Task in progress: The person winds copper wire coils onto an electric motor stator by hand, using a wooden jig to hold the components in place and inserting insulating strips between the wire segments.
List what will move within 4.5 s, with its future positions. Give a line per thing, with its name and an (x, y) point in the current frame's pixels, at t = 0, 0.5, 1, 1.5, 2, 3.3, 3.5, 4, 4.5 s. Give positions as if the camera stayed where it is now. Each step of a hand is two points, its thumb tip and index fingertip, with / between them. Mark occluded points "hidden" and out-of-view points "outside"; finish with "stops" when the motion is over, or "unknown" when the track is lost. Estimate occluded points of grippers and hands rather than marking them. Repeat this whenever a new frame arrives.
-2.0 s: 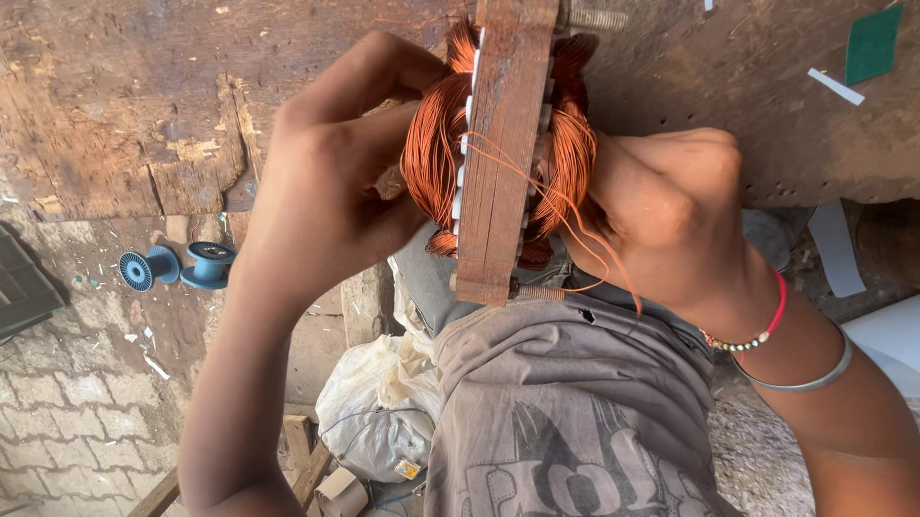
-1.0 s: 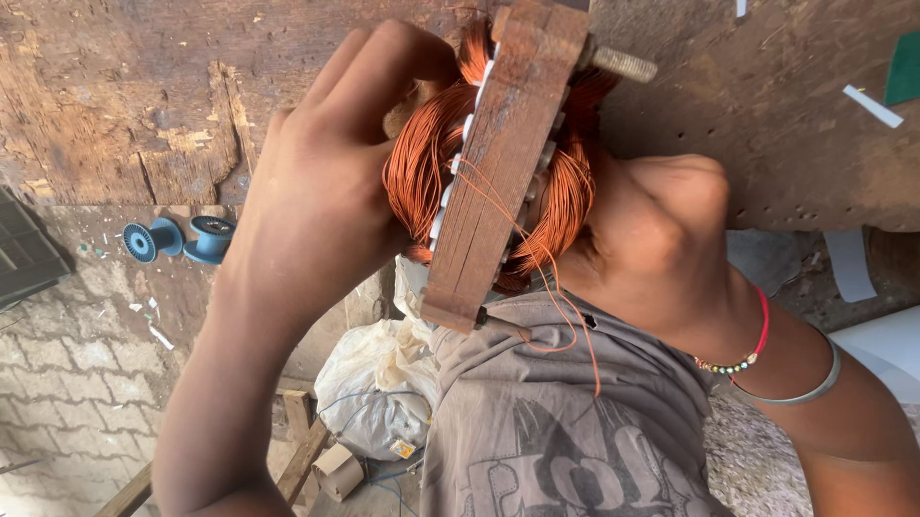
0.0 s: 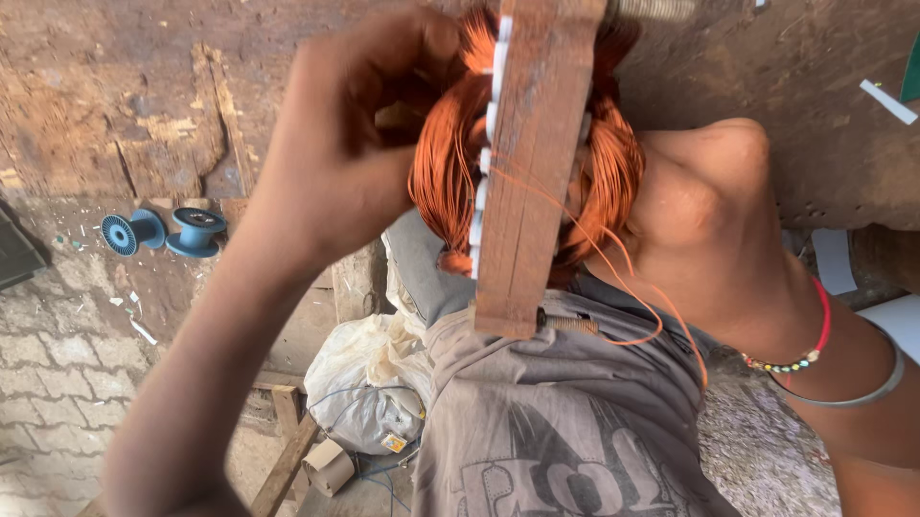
motor stator with copper coils: (533, 161) (537, 148) (540, 131) (566, 146) (594, 158) (564, 133) (564, 133) (564, 133) (570, 140)
left hand: (488, 127)/(463, 64) (511, 104)/(504, 10) (510, 104)/(504, 7) (528, 108)/outside (482, 117)/(520, 18) (573, 338)/(568, 308) (558, 319)/(564, 299) (546, 317)/(552, 305) (484, 136)/outside
right hand: (567, 203)/(586, 187) (582, 176)/(597, 156) (700, 177)/(691, 175) (666, 159)/(679, 154) (600, 221)/(639, 208) (621, 315)/(623, 288) (605, 318)/(618, 288) (592, 332)/(607, 310) (606, 205)/(602, 166)

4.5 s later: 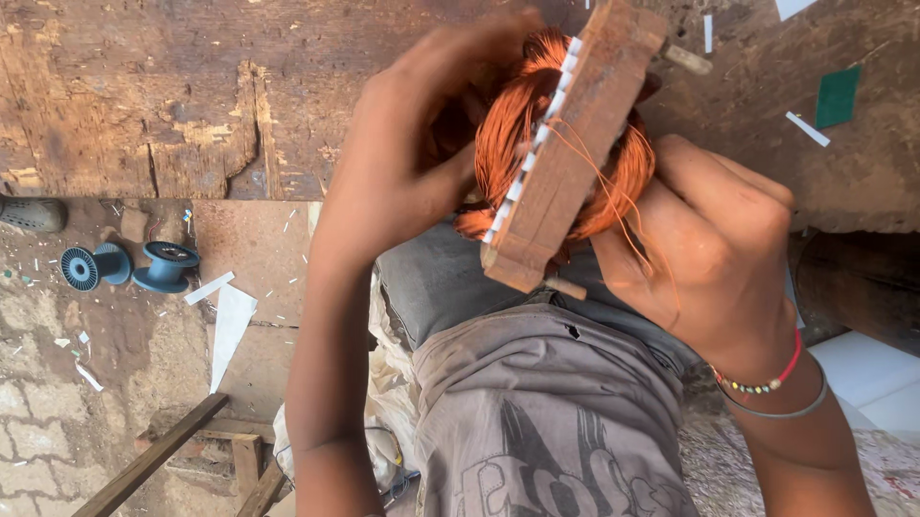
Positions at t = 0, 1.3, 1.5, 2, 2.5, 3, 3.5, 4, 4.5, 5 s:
motor stator with copper coils: (572, 144) (591, 142) (586, 146) (564, 134) (579, 152) (561, 129) (544, 120) (550, 120) (547, 102) (536, 95)
left hand: (498, 141)/(506, 19) (495, 129)/(514, 39) (493, 137)/(522, 39) (540, 141)/(561, 34) (499, 146)/(551, 22) (523, 138)/(532, 45) (423, 168)/(384, 94) (554, 71)/(491, 89) (597, 36)/(501, 39) (444, 47)/(478, 2)
right hand: (602, 198)/(600, 163) (587, 199)/(611, 193) (617, 195)/(627, 177) (628, 171)/(628, 162) (585, 214)/(611, 202) (607, 190)/(611, 176) (663, 236)/(654, 214) (600, 235)/(611, 196) (552, 274)/(564, 157) (580, 194)/(581, 157)

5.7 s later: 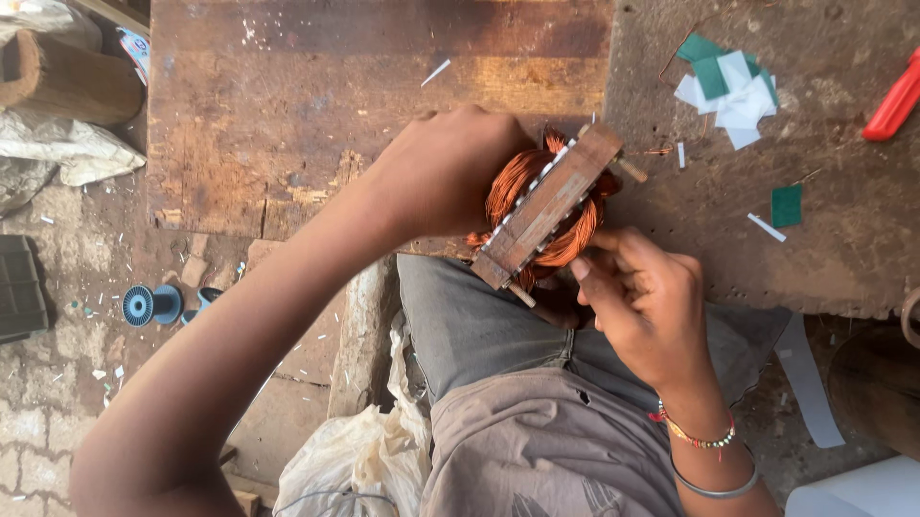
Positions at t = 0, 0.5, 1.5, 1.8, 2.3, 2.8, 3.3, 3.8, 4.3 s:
motor stator with copper coils: (548, 204) (549, 194) (552, 210) (561, 210) (557, 221) (552, 225) (559, 214) (553, 216) (558, 210)
left hand: (501, 194)/(537, 170) (485, 198)/(533, 163) (507, 150)/(507, 199) (537, 163)/(522, 206) (508, 170)/(492, 181) (487, 220)/(508, 205) (503, 215)/(511, 202) (505, 205)/(512, 186) (486, 213)/(504, 190)
right hand: (578, 262)/(580, 248) (576, 269)/(578, 247) (567, 260)/(568, 252) (583, 278)/(583, 269) (593, 256)/(595, 250) (593, 256)/(595, 243) (595, 250)/(592, 239) (677, 322)/(689, 297) (571, 262)/(571, 235)

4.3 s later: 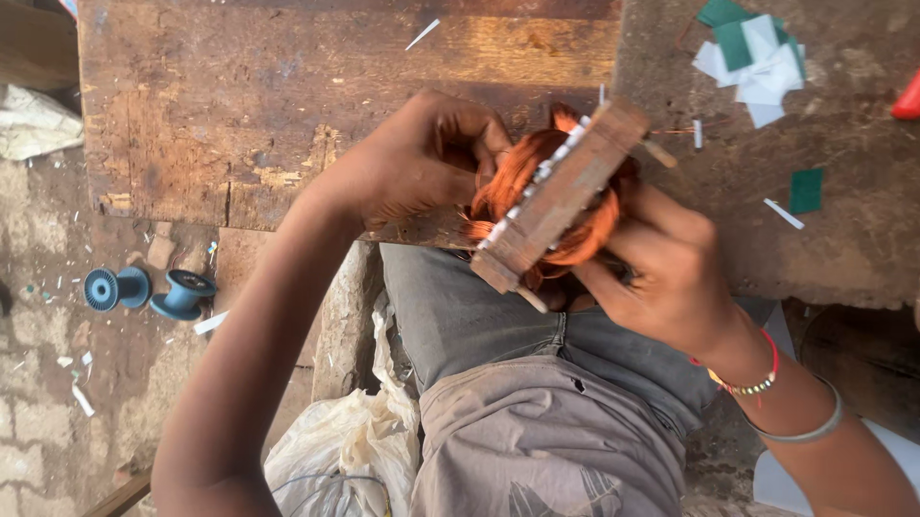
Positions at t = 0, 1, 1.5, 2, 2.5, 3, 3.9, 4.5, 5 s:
left hand: (482, 197)/(502, 173) (492, 198)/(504, 180) (494, 193)/(503, 176) (485, 196)/(495, 174) (501, 192)/(500, 173) (494, 182)/(495, 171) (490, 200)/(531, 143) (495, 215)/(520, 172) (499, 203)/(515, 165)
right hand: (572, 251)/(575, 222) (580, 257)/(578, 243) (600, 254)/(570, 253) (602, 241)/(579, 242) (621, 220)/(648, 199) (636, 262)/(650, 237) (572, 230)/(571, 204) (560, 229)/(579, 208) (566, 229)/(584, 217)

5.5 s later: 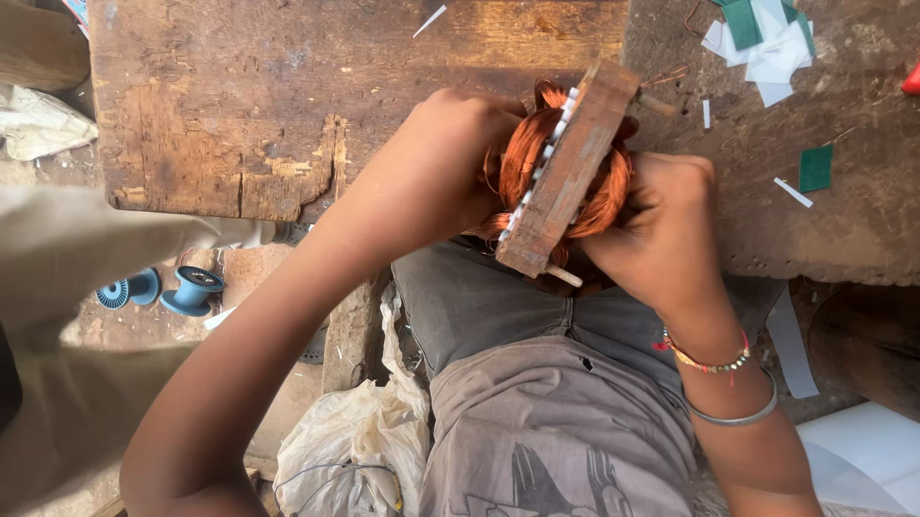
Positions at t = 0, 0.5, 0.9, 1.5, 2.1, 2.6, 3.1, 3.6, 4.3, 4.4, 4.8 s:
motor stator with copper coils: (568, 169) (561, 171) (558, 166) (564, 167) (561, 171) (561, 166) (560, 166) (562, 169) (550, 179) (554, 179) (556, 173)
left hand: (500, 204)/(524, 157) (495, 186)/(506, 155) (498, 181)/(513, 141) (489, 189)/(494, 157) (496, 189)/(515, 146) (492, 190)/(501, 150) (478, 195)/(497, 157) (478, 185)/(506, 154) (480, 196)/(497, 166) (486, 191)/(493, 166) (483, 187)/(494, 158)
right hand: (564, 209)/(594, 201) (638, 209)/(640, 237) (628, 231)/(602, 217) (614, 202)/(601, 222) (603, 238)/(587, 247) (604, 205)/(596, 202) (596, 208)/(595, 212) (603, 252)/(596, 261) (566, 212)/(586, 197) (557, 212)/(587, 194) (556, 212)/(582, 196)

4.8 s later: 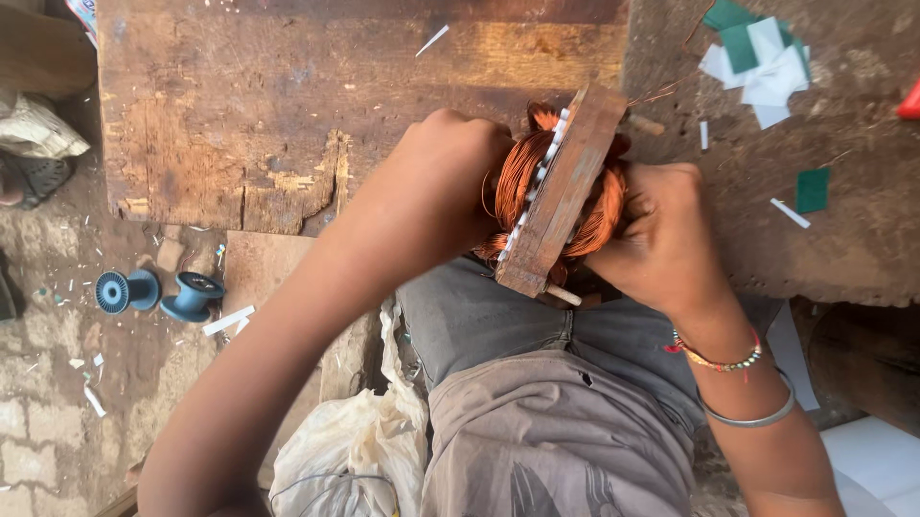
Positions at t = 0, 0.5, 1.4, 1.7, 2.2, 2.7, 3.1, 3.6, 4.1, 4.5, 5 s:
motor stator with copper coils: (561, 191) (557, 177) (541, 193) (542, 204) (553, 205) (566, 197) (567, 204) (589, 212) (570, 215) stops
left hand: (487, 203)/(498, 175) (486, 196)/(495, 174) (487, 220)/(526, 178) (483, 223)/(525, 179) (488, 226)/(514, 181) (510, 218)/(522, 167) (521, 213)/(517, 164) (534, 214)/(523, 204) (523, 217)/(519, 197) (525, 221)/(515, 207) (529, 212)/(525, 184)
right hand: (560, 229)/(587, 214) (547, 217)/(575, 198) (570, 306)/(558, 263) (571, 320)/(565, 275) (561, 245)/(601, 240) (551, 234)/(585, 222) (565, 248)/(607, 240) (584, 264)/(585, 262) (591, 302)/(607, 315) (588, 296)/(596, 303) (585, 291)/(578, 283)

